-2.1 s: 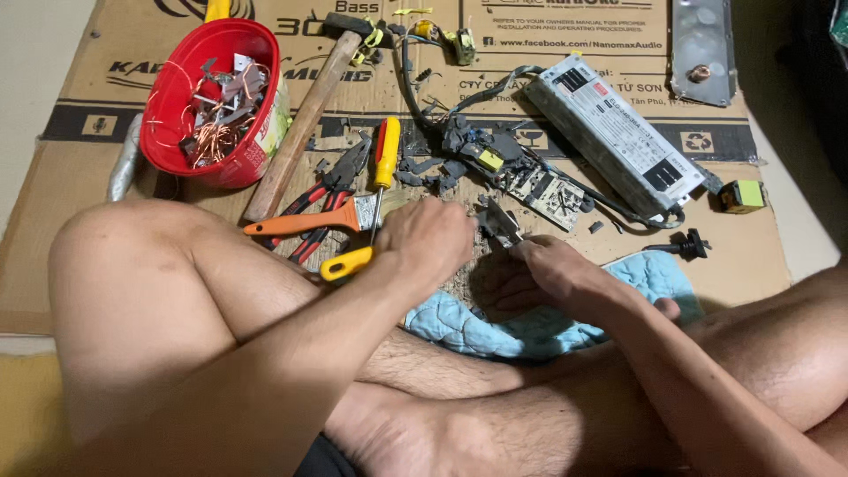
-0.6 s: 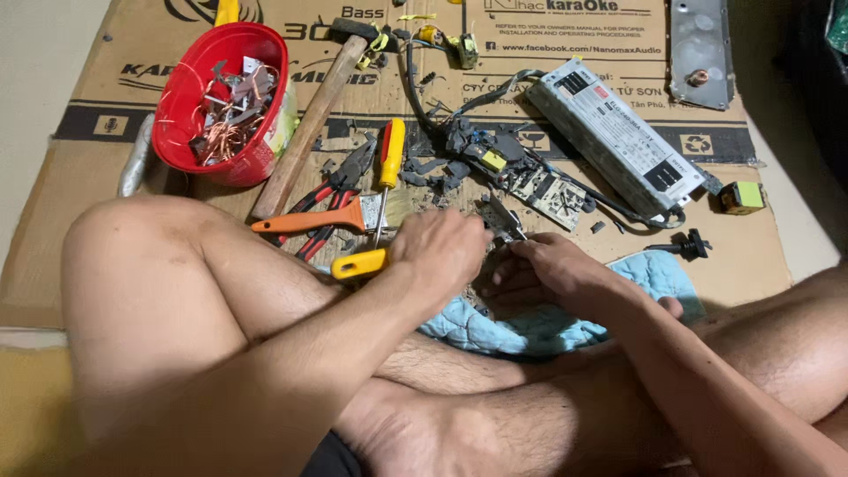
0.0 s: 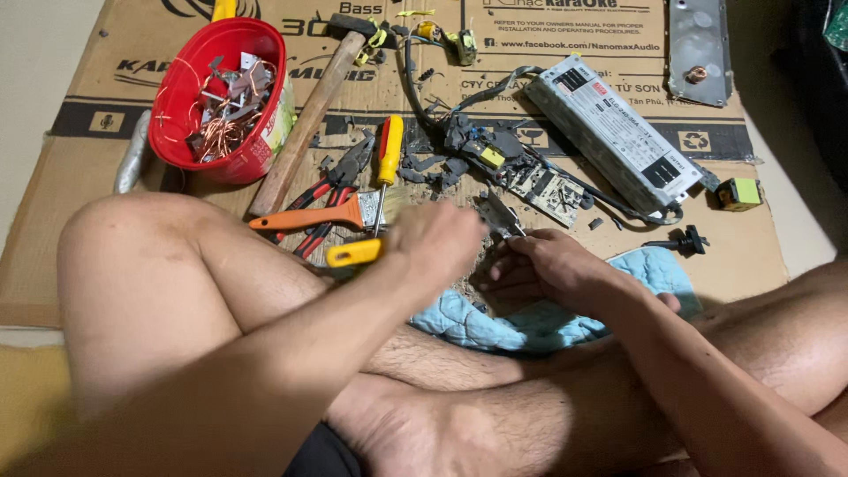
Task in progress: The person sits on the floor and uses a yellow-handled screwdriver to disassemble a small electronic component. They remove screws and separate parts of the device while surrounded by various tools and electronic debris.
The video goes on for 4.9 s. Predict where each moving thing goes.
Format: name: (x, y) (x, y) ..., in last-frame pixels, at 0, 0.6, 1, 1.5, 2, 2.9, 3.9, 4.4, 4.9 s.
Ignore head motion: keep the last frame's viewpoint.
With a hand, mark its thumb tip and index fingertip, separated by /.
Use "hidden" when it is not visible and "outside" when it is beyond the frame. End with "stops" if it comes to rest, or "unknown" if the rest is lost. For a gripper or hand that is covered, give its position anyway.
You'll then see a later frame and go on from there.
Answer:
yellow-handled utility knife: (358, 252) (354, 260) (371, 245) (352, 249) (336, 254) hidden (336, 257) (319, 263) (322, 262)
left hand: (452, 248)/(453, 253) (468, 224)/(452, 235) (465, 240)/(465, 245) (469, 229)/(458, 236) (463, 216)/(447, 237) (470, 226)/(458, 252) (456, 219)/(438, 237) (442, 223)/(424, 235) (445, 223)/(433, 236)
right hand: (503, 241)/(489, 254) (503, 241)/(489, 254) (506, 242)/(490, 259) (505, 245)/(487, 258) (498, 234)/(496, 256) (498, 234)/(497, 254) (482, 240)/(479, 264) (478, 245)/(480, 261) (496, 238)/(490, 260)

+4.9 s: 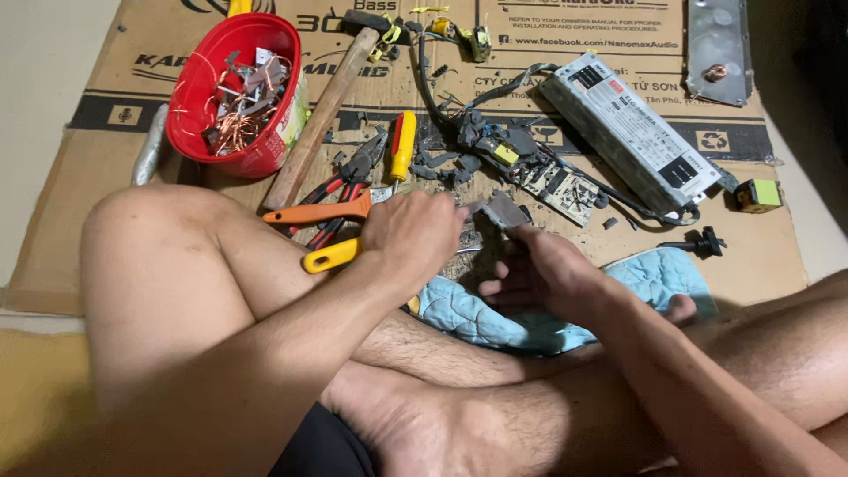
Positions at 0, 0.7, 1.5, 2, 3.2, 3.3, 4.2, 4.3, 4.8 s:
yellow-handled utility knife: (335, 254) (352, 269) (356, 267) (359, 266) (362, 280) (356, 269) (356, 266) (359, 272) (355, 283)
small grey metal heat sink: (505, 212) (509, 212) (508, 212) (506, 213) (505, 214) (506, 214) (515, 234) (514, 239) (508, 238)
left hand: (458, 218)/(446, 231) (481, 215)/(473, 237) (474, 216)/(472, 243) (487, 226)/(468, 242) (489, 233)/(467, 247) (482, 219)/(462, 236) (488, 220)/(469, 230) (491, 226)/(473, 238) (489, 244)/(467, 248)
right hand: (508, 235)/(502, 257) (513, 226)/(523, 243) (512, 226)/(523, 242) (511, 227)/(521, 242) (509, 226)/(519, 240) (512, 224)/(523, 238) (528, 232)/(544, 243) (535, 247)/(511, 265) (529, 229)/(546, 234)

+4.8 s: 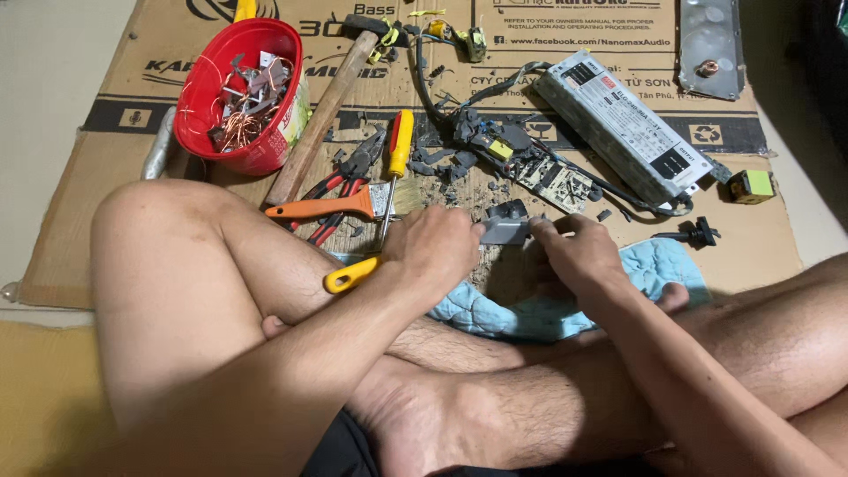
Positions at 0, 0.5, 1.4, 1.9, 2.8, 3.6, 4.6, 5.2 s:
yellow-handled utility knife: (355, 274) (358, 286) (334, 274) (335, 272) (337, 268) (328, 271) (300, 298) (354, 279)
small grey metal heat sink: (505, 232) (503, 232) (489, 238) (486, 245) (485, 240) (484, 240) (480, 242) (513, 224)
left hand: (485, 235)/(464, 241) (488, 228)/(463, 241) (461, 219)/(447, 232) (457, 227)/(441, 247) (440, 232)/(439, 232) (434, 237)/(433, 231) (446, 255)/(422, 263) (474, 238)/(458, 243)
right hand: (525, 222)/(543, 228) (514, 222)/(506, 236) (514, 244)/(526, 248) (507, 251)/(519, 254) (504, 247)/(521, 251) (502, 246)/(512, 251) (501, 239)/(518, 241) (535, 246)/(529, 257)

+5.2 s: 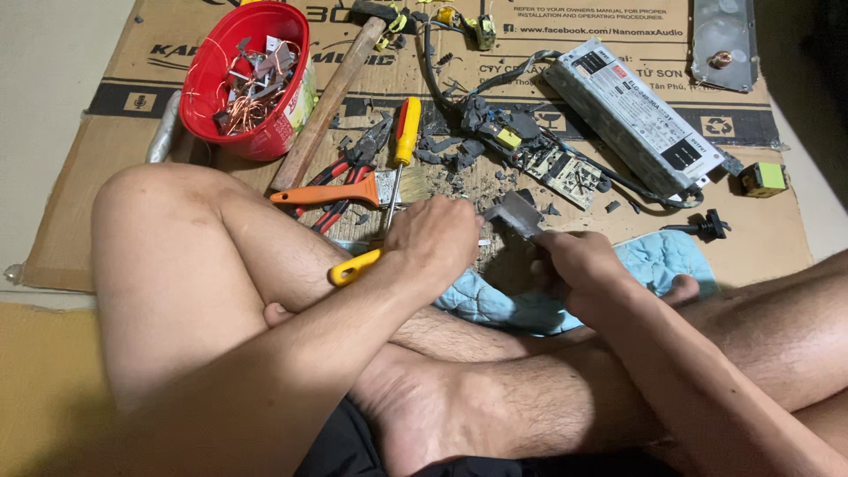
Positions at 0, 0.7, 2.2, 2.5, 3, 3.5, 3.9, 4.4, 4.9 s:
yellow-handled utility knife: (358, 266) (353, 267) (374, 256) (387, 273) (422, 303) hidden hidden hidden hidden
small grey metal heat sink: (518, 215) (524, 222) (538, 227) (533, 222) stops
left hand: (480, 227)/(463, 233) (487, 235)/(471, 244) (486, 222)/(489, 221) (502, 241)/(499, 241) (523, 248)/(512, 238) (509, 235)/(503, 225) (521, 234)/(519, 255) (519, 238)/(516, 257) (488, 232)/(483, 258)
right hand: (541, 237)/(534, 248) (537, 243)/(542, 249) (552, 234)/(548, 245) (547, 235)/(542, 246) (540, 235)/(539, 247) (555, 234)/(559, 247) (551, 235)/(543, 257) stops

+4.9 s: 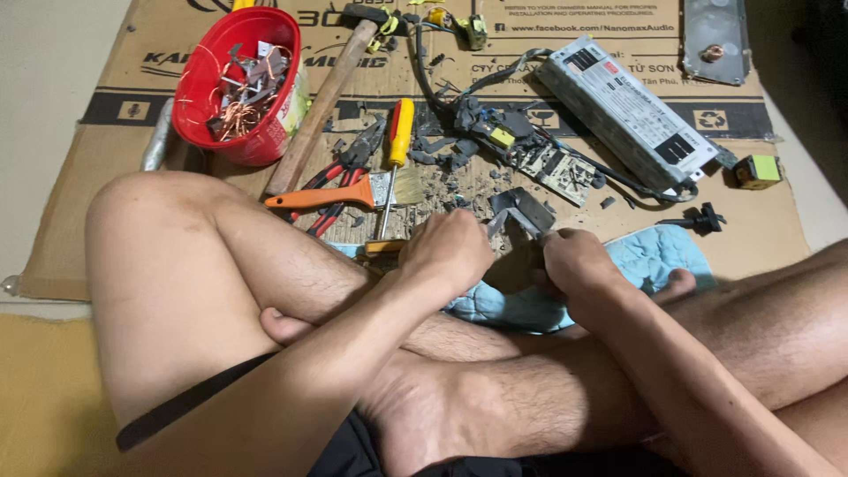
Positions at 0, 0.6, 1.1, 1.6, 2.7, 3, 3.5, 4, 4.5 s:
yellow-handled utility knife: hidden (369, 260) (365, 227) (358, 199) (359, 245) (361, 243) (351, 249) (349, 244) (354, 249)
small grey metal heat sink: (530, 217) (528, 204) (508, 214) (509, 213) (504, 216) stops
left hand: (482, 231)/(479, 257) (493, 220)/(481, 226) (487, 217)/(465, 225) (486, 214)/(455, 215) (479, 227)/(456, 244) (484, 236)/(461, 247) (474, 227)/(451, 239) (474, 231)/(454, 236) (478, 217)/(457, 235)
right hand: (550, 236)/(541, 251) (530, 224)/(521, 234) (527, 229)/(521, 243) (523, 229)/(522, 238) (523, 229)/(525, 240) (526, 232)/(525, 241) (525, 234)/(526, 244) (529, 231)/(527, 245) (522, 243)/(518, 251)

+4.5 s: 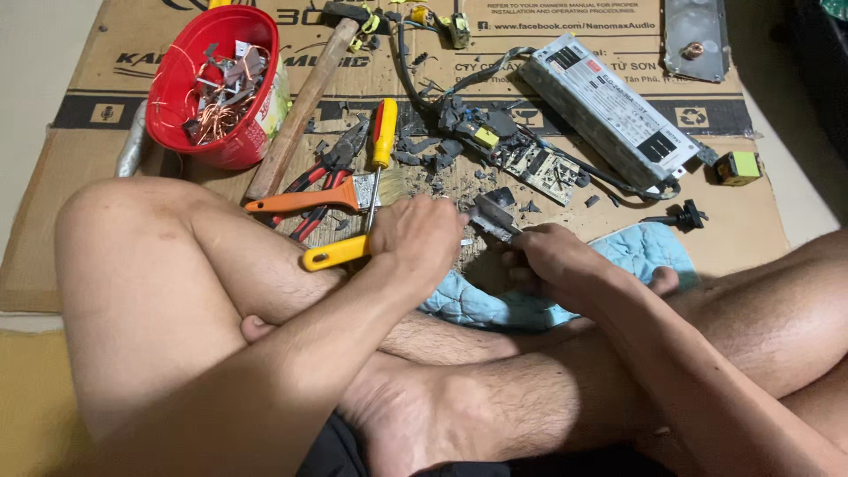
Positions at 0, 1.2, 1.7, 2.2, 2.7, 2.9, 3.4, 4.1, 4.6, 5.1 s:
yellow-handled utility knife: (339, 252) (348, 266) (350, 267) (355, 271) (384, 304) (373, 291) (358, 284) (351, 286) (350, 283) (366, 274)
left hand: (464, 217)/(444, 235) (470, 240)/(446, 248) (466, 241)/(447, 251) (471, 246)/(457, 256) (484, 249)/(478, 266) (465, 238)/(457, 252) (485, 247)/(463, 261) (469, 250)/(449, 260) (470, 253)/(448, 261) (478, 272)/(467, 280)
right hand: (509, 242)/(506, 250) (507, 244)/(493, 259) (504, 245)/(492, 257) (508, 252)/(495, 261) (510, 259)/(496, 263) (505, 256)/(493, 259) stops

